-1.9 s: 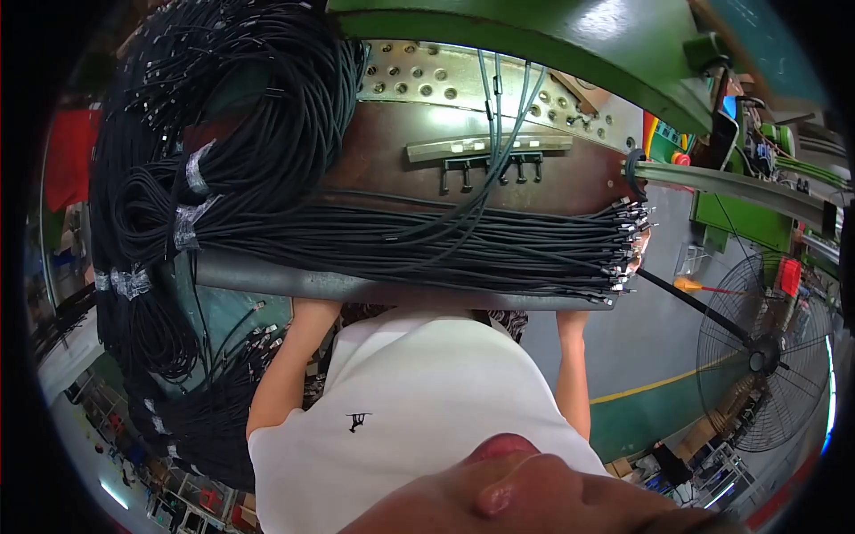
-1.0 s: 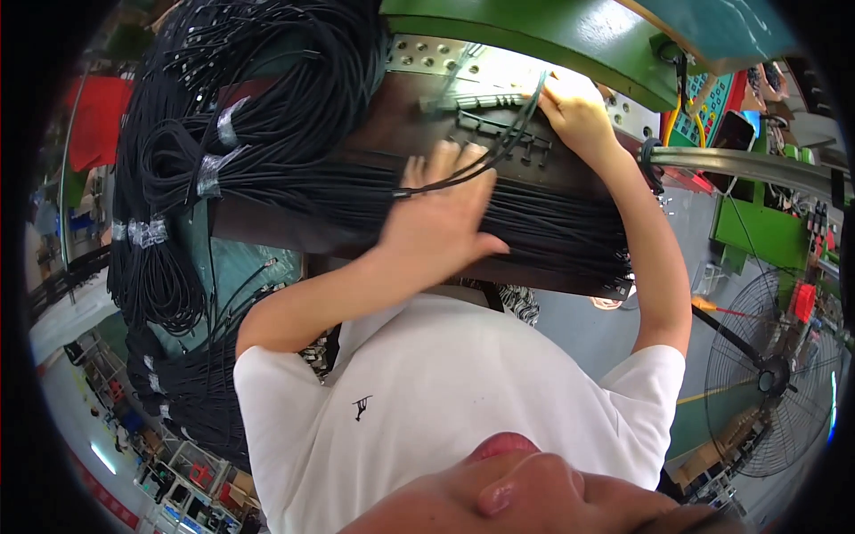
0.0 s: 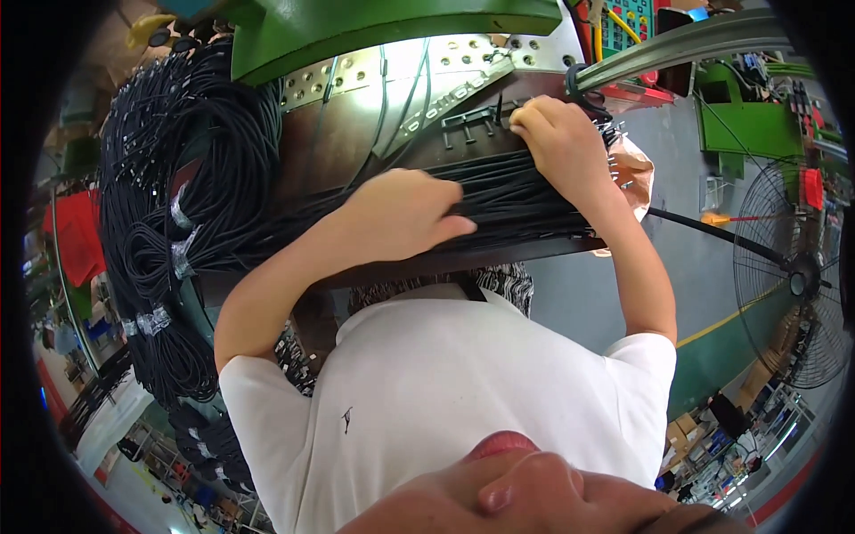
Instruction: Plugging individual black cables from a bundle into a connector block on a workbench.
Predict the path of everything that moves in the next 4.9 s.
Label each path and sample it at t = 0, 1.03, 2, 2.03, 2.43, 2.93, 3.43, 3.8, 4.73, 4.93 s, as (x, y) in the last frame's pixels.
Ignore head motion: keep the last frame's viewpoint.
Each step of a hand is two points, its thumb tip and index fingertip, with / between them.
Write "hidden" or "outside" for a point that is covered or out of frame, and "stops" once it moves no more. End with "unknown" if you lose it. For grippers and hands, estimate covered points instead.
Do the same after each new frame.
slotted metal connector block: (448, 103) (443, 116) (448, 160) (448, 160) (432, 162) (452, 157) (444, 159) (455, 153) (459, 153) (462, 155)
small bunch of black cables: hidden (428, 199) (395, 210) (396, 210) (429, 213) (448, 227) (456, 224) (468, 220) (482, 218) (489, 218)
left hand: (462, 223)/(433, 212) (435, 200)/(457, 210) (378, 207)/(413, 210) (380, 206)/(414, 210) (426, 218)/(454, 237) (444, 247)/(463, 269) (458, 237)/(474, 259) (408, 200)/(450, 170) (421, 195)/(427, 173) (423, 171)/(420, 169)
right hand: (522, 133)/(522, 124) (464, 134)/(455, 103) (451, 164)/(443, 161) (450, 165)/(442, 160) (451, 173)/(436, 160) (471, 162)/(455, 157) (469, 184)/(462, 172) (489, 155)/(486, 137) (531, 164)/(513, 150) (530, 167)/(511, 150)

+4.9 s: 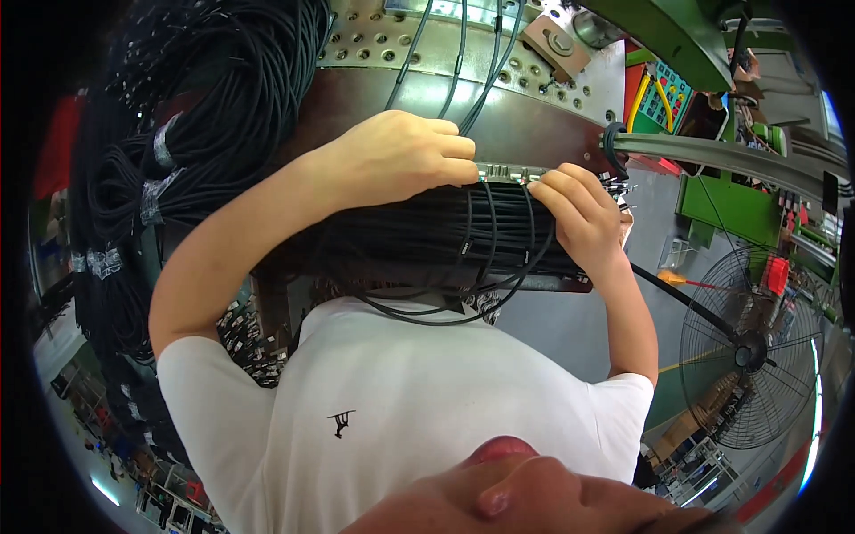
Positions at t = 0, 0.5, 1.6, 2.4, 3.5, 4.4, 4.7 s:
small bunch of black cables: (454, 83) (454, 83) (126, 125) hidden hidden hidden hidden
small bunch of black cables: (501, 240) (499, 235) (499, 235) (432, 74) (465, 97) stops
left hand: (451, 176)/(449, 174) (447, 124)/(460, 99) (100, 104)/(121, 106) outside outside (301, 261)/(299, 243) (306, 257)/(303, 241)
right hand: (550, 201)/(541, 181) (561, 160)/(545, 143) (508, 107)/(522, 85) outside (512, 22)/(518, 15) (532, 277)/(543, 259) (537, 268)/(548, 253)

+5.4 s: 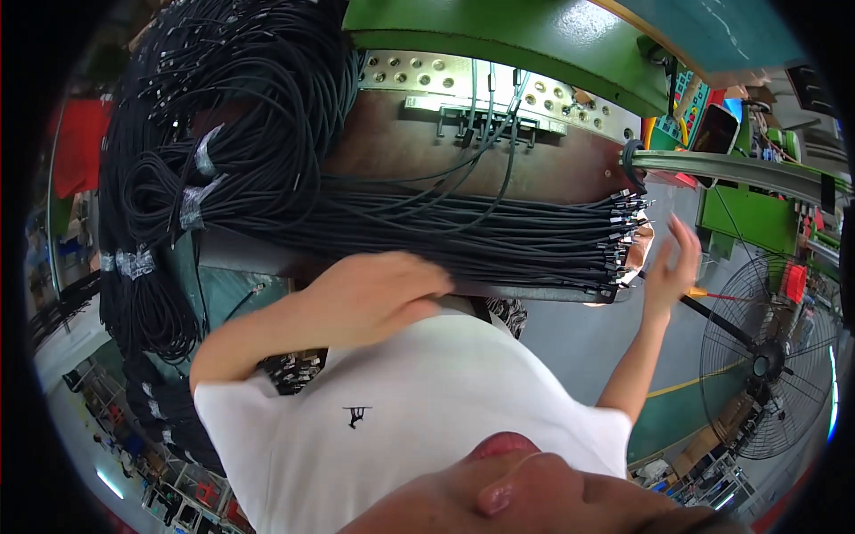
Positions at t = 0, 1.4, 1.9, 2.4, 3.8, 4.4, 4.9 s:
slotted metal connector block: (486, 113) (496, 107) (512, 146) (512, 197) stops
small bunch of black cables: (489, 127) (428, 126) (451, 140) stops
small bunch of black cables: hidden hidden (594, 264) (513, 250) (478, 238) (488, 252) (495, 250)
left hand: (428, 322)/(441, 289) (463, 209)/(460, 199) (610, 282)/(591, 295) (524, 269)/(527, 238) (468, 224)/(489, 245) (481, 250)/(498, 262) (494, 251)/(510, 272)
right hand: (662, 238)/(674, 217) (544, 131)/(550, 106) (545, 152)/(537, 135) (536, 184)/(513, 179) (504, 206)/(500, 194) (539, 206)/(539, 200) (533, 214)/(523, 201)

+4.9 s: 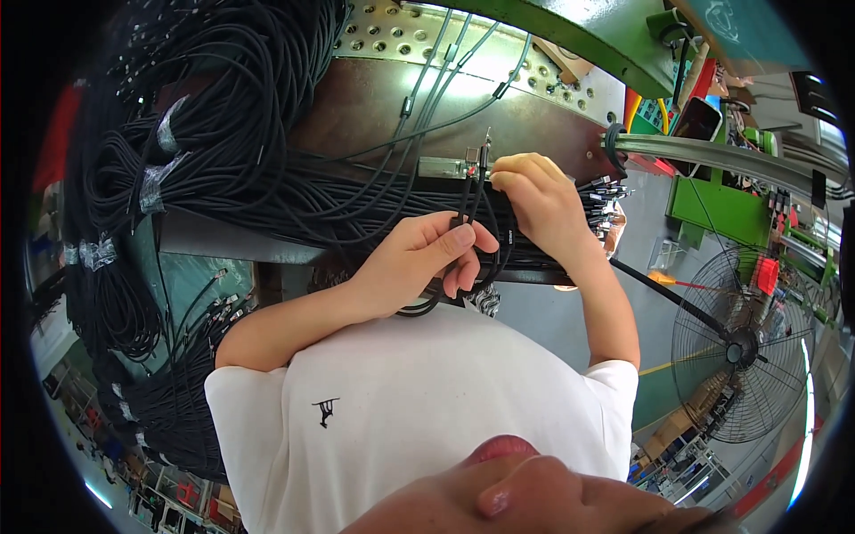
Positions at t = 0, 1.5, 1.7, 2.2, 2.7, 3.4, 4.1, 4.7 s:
slotted metal connector block: hidden hidden hidden hidden hidden hidden (498, 4) (484, 85)
black plastic molding runner: hidden hidden hidden hidden hidden hidden (480, 7) (492, 105)
small bunch of black cables: (427, 109) (427, 109) (427, 109) (427, 109) (427, 109) (468, 65) (483, 100) (328, 115)
small bunch of black cables: (470, 230) (498, 232) (501, 233) (521, 231) (515, 229) (512, 223) (512, 223) (491, 236)
left hand: (472, 228)/(488, 252) (501, 228)/(488, 260) (505, 225)/(489, 258) (498, 273)/(475, 268) (453, 177)/(459, 172) (453, 127)/(480, 99) (497, 63)/(517, 103) (371, 134)/(370, 185)
right hand: (510, 192)/(501, 178) (527, 189)/(534, 186) (526, 186)/(532, 183) (557, 197)/(564, 184) (542, 191)/(550, 183) (549, 191)/(544, 177) (495, 15)/(508, 17) (498, 189)/(498, 164)

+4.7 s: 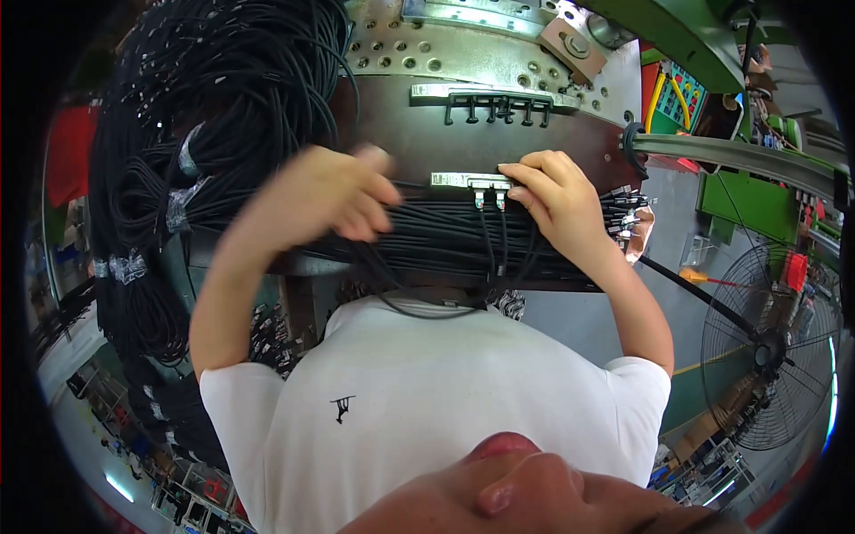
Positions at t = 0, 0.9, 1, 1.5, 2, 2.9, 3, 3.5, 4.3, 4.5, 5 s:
slotted metal connector block: (494, 96) (494, 96) (494, 96) (494, 96) (494, 96) (494, 96) (494, 96) (494, 96) (498, 111) (494, 107) (493, 182)
black plastic molding runner: (498, 107) (498, 107) (498, 107) (498, 107) (498, 107) (498, 107) (498, 107) (545, 138) hidden hidden hidden
small bunch of black cables: (508, 247) (492, 84) (493, 87) (496, 87) (494, 94) (494, 94) (494, 94) (463, 109) (440, 123) stops
left hand: (379, 155)/(384, 202) outside outside (430, 18)/outside (332, 281)/(328, 262) (347, 278)/(341, 252) (380, 316)/(384, 286) (412, 235)/(415, 172) (410, 207)/(409, 193) (510, 258)/(491, 235) (535, 244)/(543, 252)
right hand: (512, 198)/(511, 173) (522, 16)/outside (519, 23)/(511, 7) (527, 22)/(537, 13) (568, 283)/(583, 265) (564, 273)/(570, 258) (557, 319)/(557, 308) (572, 160)/(584, 144) (531, 122)/(533, 103) (532, 113)/(531, 93) (559, 165)/(542, 153)

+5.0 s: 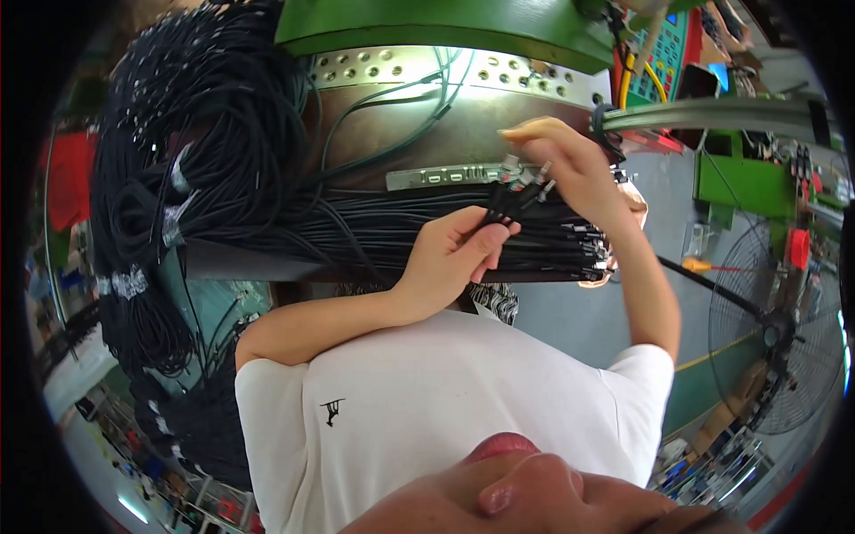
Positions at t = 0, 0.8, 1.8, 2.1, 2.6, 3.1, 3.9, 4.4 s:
small bunch of black cables: (414, 113) (414, 113) (414, 113) (414, 113) (414, 113) (414, 113) (457, 82) (464, 71)
small bunch of black cables: (497, 214) (415, 221) (463, 244) (480, 236) (480, 228) (505, 231) (495, 234) (495, 234)
left hand: (507, 232)/(518, 240) (409, 218)/(436, 224) (462, 239)/(480, 266) (448, 223)/(480, 199) (494, 230)/(495, 277) (470, 251)/(500, 222) (468, 32)/(493, 48) (477, 29)/(506, 35)
right hand: (527, 152)/(510, 142) (471, 175)/(460, 168) (488, 183)/(480, 168) (505, 175)/(504, 167) (523, 181)/(520, 170) (531, 182)/(528, 171) (536, 167)/(525, 152) outside

